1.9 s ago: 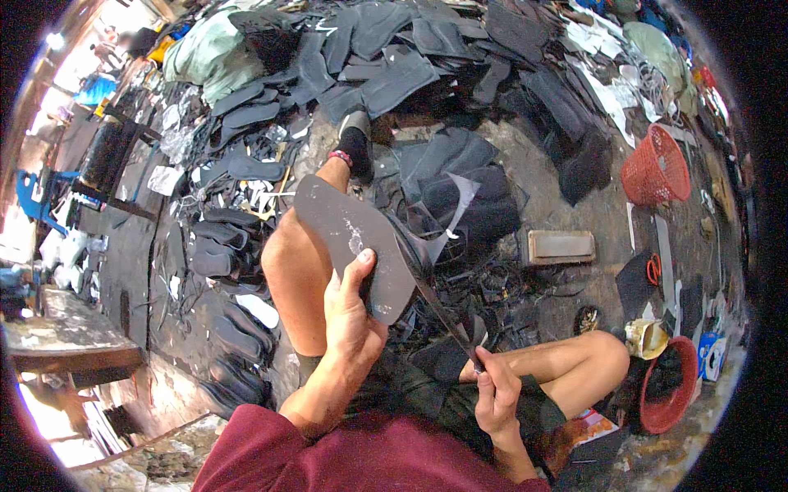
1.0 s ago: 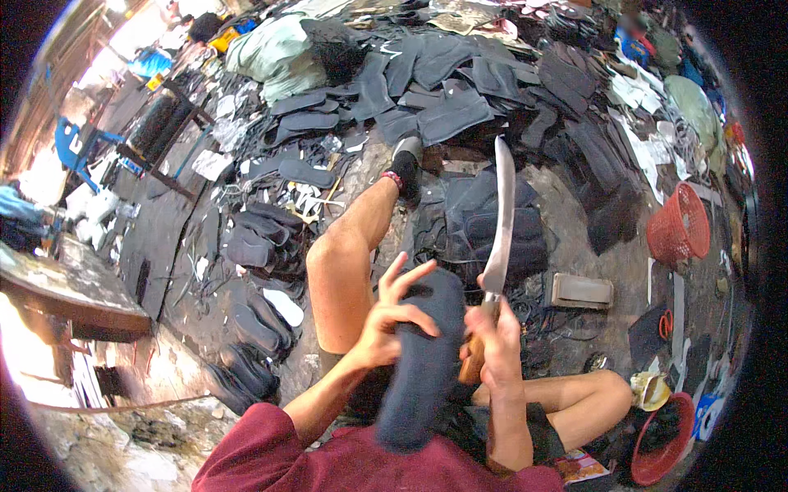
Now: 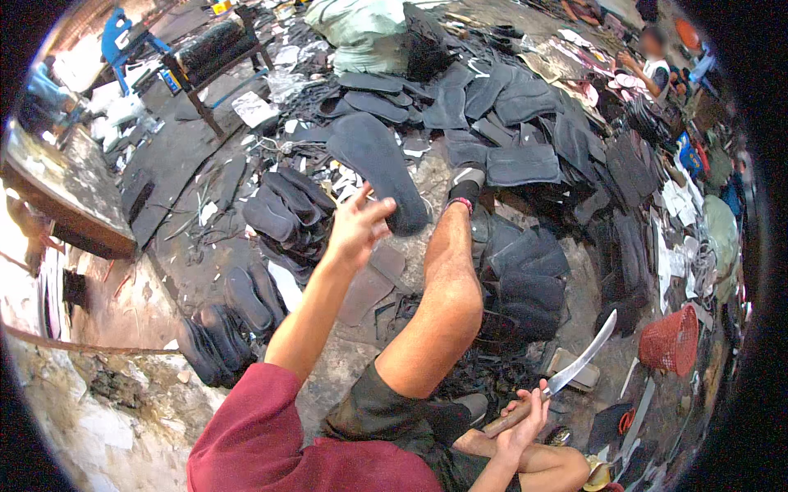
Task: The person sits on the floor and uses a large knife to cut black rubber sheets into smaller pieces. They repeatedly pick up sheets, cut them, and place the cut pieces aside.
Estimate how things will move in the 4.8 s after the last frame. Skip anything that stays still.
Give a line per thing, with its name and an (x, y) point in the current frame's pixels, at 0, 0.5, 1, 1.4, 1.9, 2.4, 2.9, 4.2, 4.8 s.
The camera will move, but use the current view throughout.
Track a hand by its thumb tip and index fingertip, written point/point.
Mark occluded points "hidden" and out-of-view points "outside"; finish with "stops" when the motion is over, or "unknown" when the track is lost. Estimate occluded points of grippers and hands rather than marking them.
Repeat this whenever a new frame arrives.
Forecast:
large curved knife: (571, 369) (576, 331) (620, 345) (666, 360) (590, 341) (473, 412) (449, 321) (390, 344) (401, 331)
black rubber sole sheet with white flecks: (527, 295) (527, 295) (539, 304) (581, 391) (487, 286) (467, 310) (462, 324) (405, 415) (418, 379)
black rubber sole with white patch: hidden hidden hidden hidden (531, 278) (509, 291) (504, 315) (467, 424) (489, 401)
left hand: (394, 203)/(377, 181) (381, 238)/(378, 228) (367, 277)/(360, 254) (515, 368)/(551, 298) (477, 299)/(468, 263) (462, 314)/(447, 288) (456, 343)/(434, 300) (420, 347)/(421, 344) (418, 363)/(417, 360)
right hand: (540, 391)/(547, 381) (536, 348)/(542, 343) (496, 285)/(521, 286) (589, 392)/(610, 388) (546, 378)/(550, 379) (476, 468)/(479, 453) (462, 404)/(468, 396) (433, 424)/(445, 408) (489, 434)/(490, 409)

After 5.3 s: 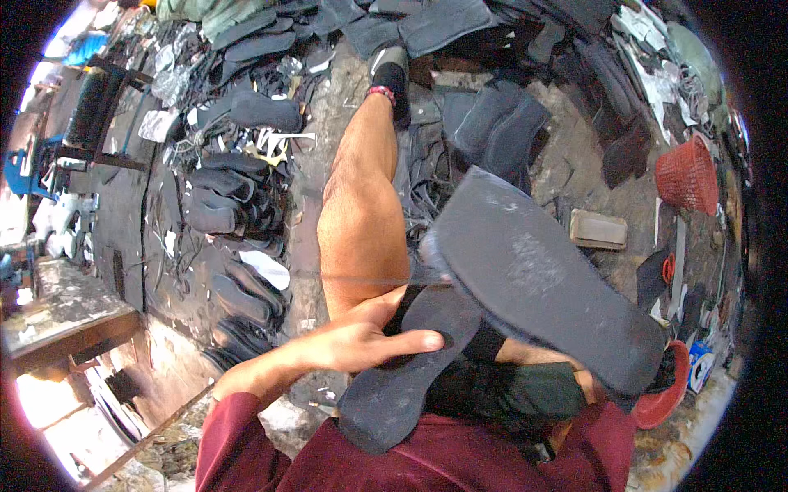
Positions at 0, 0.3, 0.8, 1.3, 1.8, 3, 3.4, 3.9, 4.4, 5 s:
large curved knife: (382, 283) (549, 201) (628, 242) (516, 310) (512, 314) (387, 266) (433, 314) (396, 299) (578, 190) (489, 268)
black rubber sole sheet with white flecks: (404, 369) (421, 308) (449, 185) (456, 199) (440, 207) (410, 355) (411, 366) (436, 367) (412, 292) (425, 259)
black rubber sole with white patch: (542, 283) (415, 405) hidden hidden hidden (489, 267) stops
left hand: (433, 339)/(437, 295) (455, 330)/(453, 254) (541, 296)/(493, 233) (506, 244)/(489, 221) (482, 252)/(470, 225) (377, 281)/(394, 269) (396, 305)/(409, 292) (461, 334)/(460, 315) (441, 391)/(435, 288) (471, 308)/(455, 271)
right hand: (529, 307)/(500, 269) (547, 317)/(546, 275) (553, 334)/(574, 289) (521, 380)/(531, 358) (518, 378)/(528, 357) (458, 339)/(455, 303) (493, 346)/(489, 320) (497, 300)/(466, 257) (588, 326)/(570, 278) (537, 337)/(555, 295)

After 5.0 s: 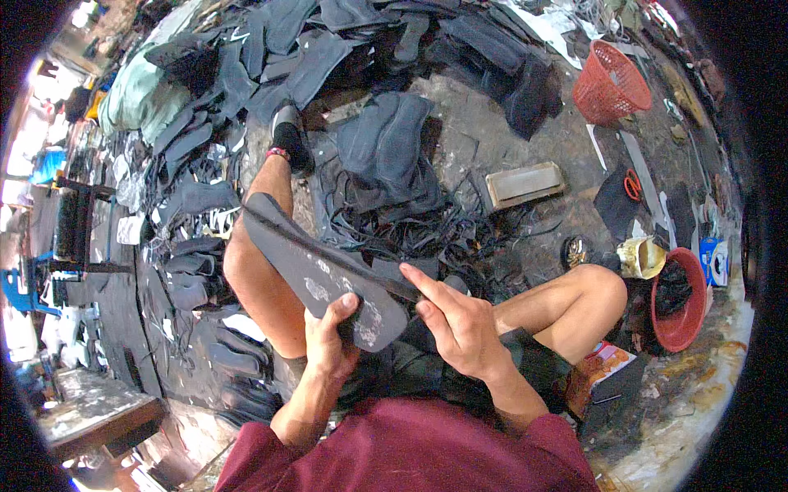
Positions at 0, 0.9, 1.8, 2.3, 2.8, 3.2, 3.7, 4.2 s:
large curved knife: (345, 258) (484, 164) (425, 201) (501, 229) (404, 339) (305, 262) (301, 285) (325, 209)
black rubber sole sheet with white flecks: (325, 273) (241, 182) (206, 167) stops
black rubber sole with white patch: (400, 271) (400, 271) (393, 258) (373, 273) (359, 349) (363, 357) (363, 372) (365, 345)
left hand: (352, 297)/(345, 273) (256, 277)/(259, 252) (218, 312)/(197, 300) (288, 247)/(294, 227) (281, 290)/(293, 282) (290, 294)/(299, 286) (285, 309)/(290, 295) (270, 292)/(312, 267)
right hand: (429, 303)/(425, 258) (461, 210)/(457, 202) (422, 280)/(436, 259) (452, 326)/(463, 313) (454, 363)/(442, 345) (397, 282)/(371, 257) (388, 257)/(356, 235) (391, 231)/(375, 228)

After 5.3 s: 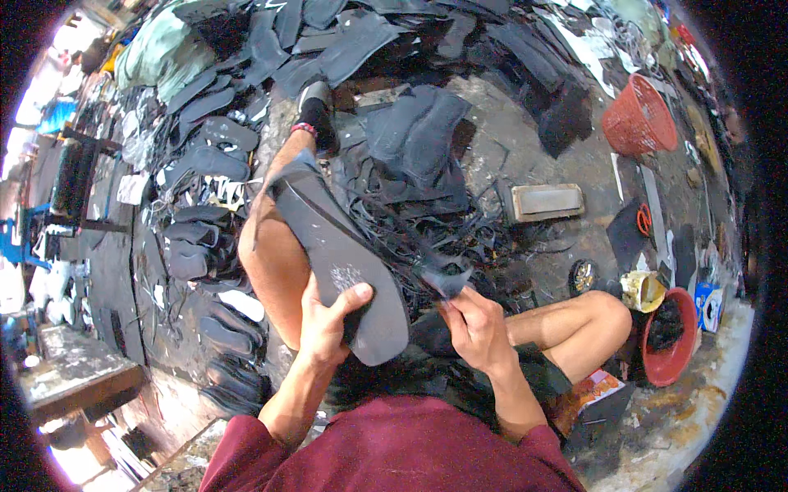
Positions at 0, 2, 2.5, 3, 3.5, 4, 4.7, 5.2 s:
large curved knife: (394, 252) (443, 189) (418, 307) (329, 256) (360, 242) (433, 135) (543, 157) (457, 217)
black rubber sole with white patch: (342, 264) (364, 179) (315, 231) (316, 251) (319, 251) (335, 260) (210, 149) (218, 140)
left hand: (369, 289)/(349, 259) (378, 232)/(364, 201) (341, 283)/(333, 243) (343, 318)/(329, 265) (347, 317)/(334, 265) (345, 310)/(387, 288) (222, 220)/(220, 198) (287, 242)/(284, 238)
right hand: (444, 304)/(435, 285) (461, 298)/(463, 259) (465, 350)/(462, 326) (413, 312)/(400, 287) (410, 292)/(404, 267) (399, 203)/(404, 171) (506, 189)/(493, 182) (440, 188)/(451, 187)

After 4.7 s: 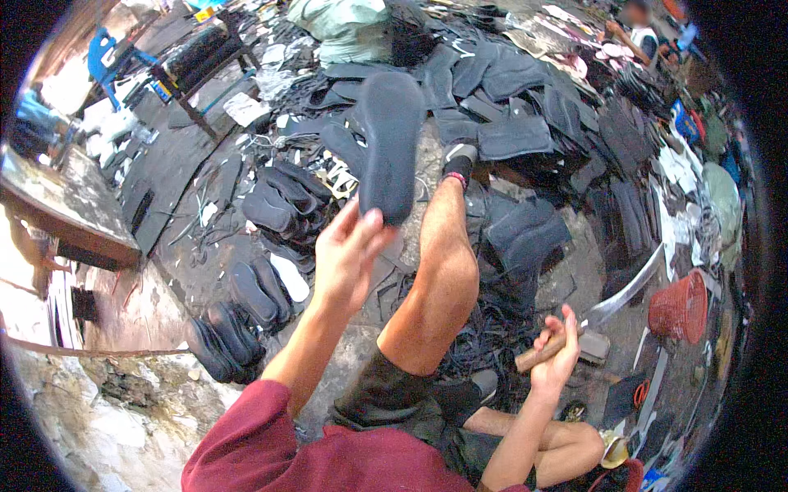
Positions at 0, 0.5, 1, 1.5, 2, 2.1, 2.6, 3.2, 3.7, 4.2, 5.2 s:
large curved knife: (609, 305) (521, 318) (576, 221) (667, 336) (473, 380) (471, 379) (454, 304) (482, 294) (500, 311) (430, 376) (406, 311)
black rubber sole with white patch: (389, 145) (370, 132) stops
black rubber sole sheet: (523, 234) (523, 234) (558, 232) (521, 301) (451, 282) (448, 283) (442, 296) (460, 318) (432, 364) (398, 370) (417, 367)
black rubber sole: hidden hidden hidden (553, 319) (504, 262) (500, 265) (498, 288) (521, 317) (498, 294) (472, 269) (472, 269)
left hand: (377, 213)/(375, 191) (371, 256)/(367, 250) (348, 255)/(339, 232) (498, 309)/(493, 282) (451, 270)/(438, 253) (449, 275)/(437, 258) (447, 303)/(427, 270) (460, 328)/(444, 287) (453, 291)/(454, 284) (417, 302)/(427, 309) (444, 355)/(449, 338)
right hand: (575, 315)/(566, 306) (522, 289)/(528, 292) (566, 266)/(576, 267) (648, 325)/(655, 331) (482, 445)/(487, 427) (481, 444)/(485, 425) (468, 381)/(471, 370) (492, 277)/(490, 259) (454, 395)/(483, 349) (452, 417)/(458, 397) (478, 324)/(458, 308)

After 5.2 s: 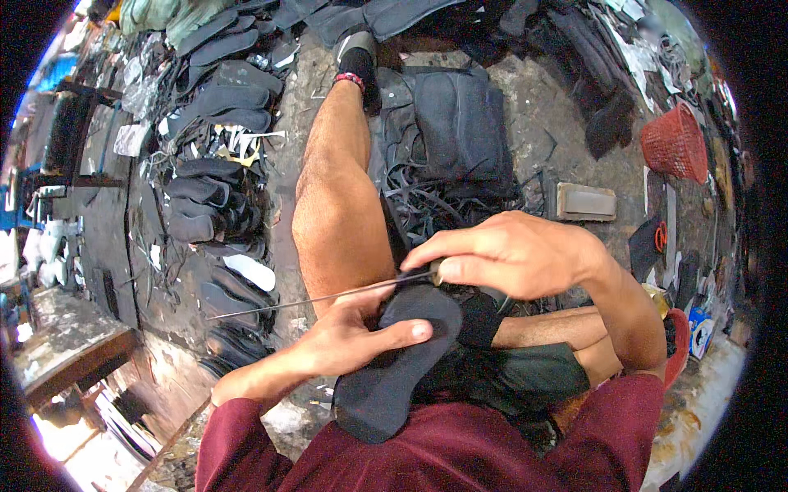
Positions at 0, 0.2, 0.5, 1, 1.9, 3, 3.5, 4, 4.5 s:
large curved knife: (351, 293) (412, 186) (538, 175) (491, 291) (403, 162) (389, 271) (464, 246) (494, 249) (421, 224)
black rubber sole sheet: (394, 363) (333, 314) (419, 181) (448, 204) (403, 258) (387, 353) (423, 348) (406, 205) (387, 237)
left hand: (424, 328)/(428, 287) (331, 321)/(377, 253) (468, 203)/(439, 174) (474, 208)/(462, 191) (445, 326)/(424, 282) (376, 292)/(383, 277) (365, 296)/(398, 258) (425, 226)/(417, 199) (415, 283)/(398, 244)
right hand: (453, 271)/(418, 254) (526, 259)/(486, 248) (564, 300)/(563, 236) (511, 355)/(521, 335) (453, 247)/(454, 213) (492, 293)/(476, 250) (502, 254)/(467, 235) (522, 329)/(530, 296) (497, 299)/(491, 267)

